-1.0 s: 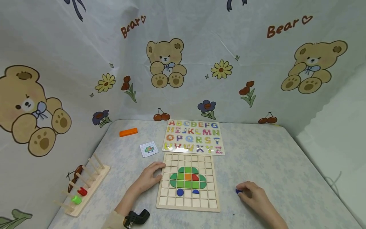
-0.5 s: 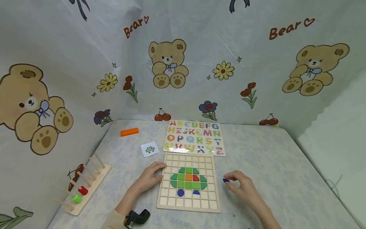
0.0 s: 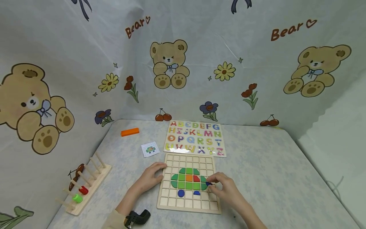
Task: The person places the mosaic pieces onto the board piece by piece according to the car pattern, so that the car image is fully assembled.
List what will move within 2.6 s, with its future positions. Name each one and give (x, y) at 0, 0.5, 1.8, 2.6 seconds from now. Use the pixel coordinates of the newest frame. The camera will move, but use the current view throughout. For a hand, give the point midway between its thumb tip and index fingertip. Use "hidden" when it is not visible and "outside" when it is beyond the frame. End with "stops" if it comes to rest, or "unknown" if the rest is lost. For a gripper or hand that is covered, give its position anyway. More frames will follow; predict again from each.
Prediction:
blue semicircle mosaic piece: (209, 184) (200, 191) (197, 195) hidden
right hand: (210, 185) (201, 192) (198, 197) unknown

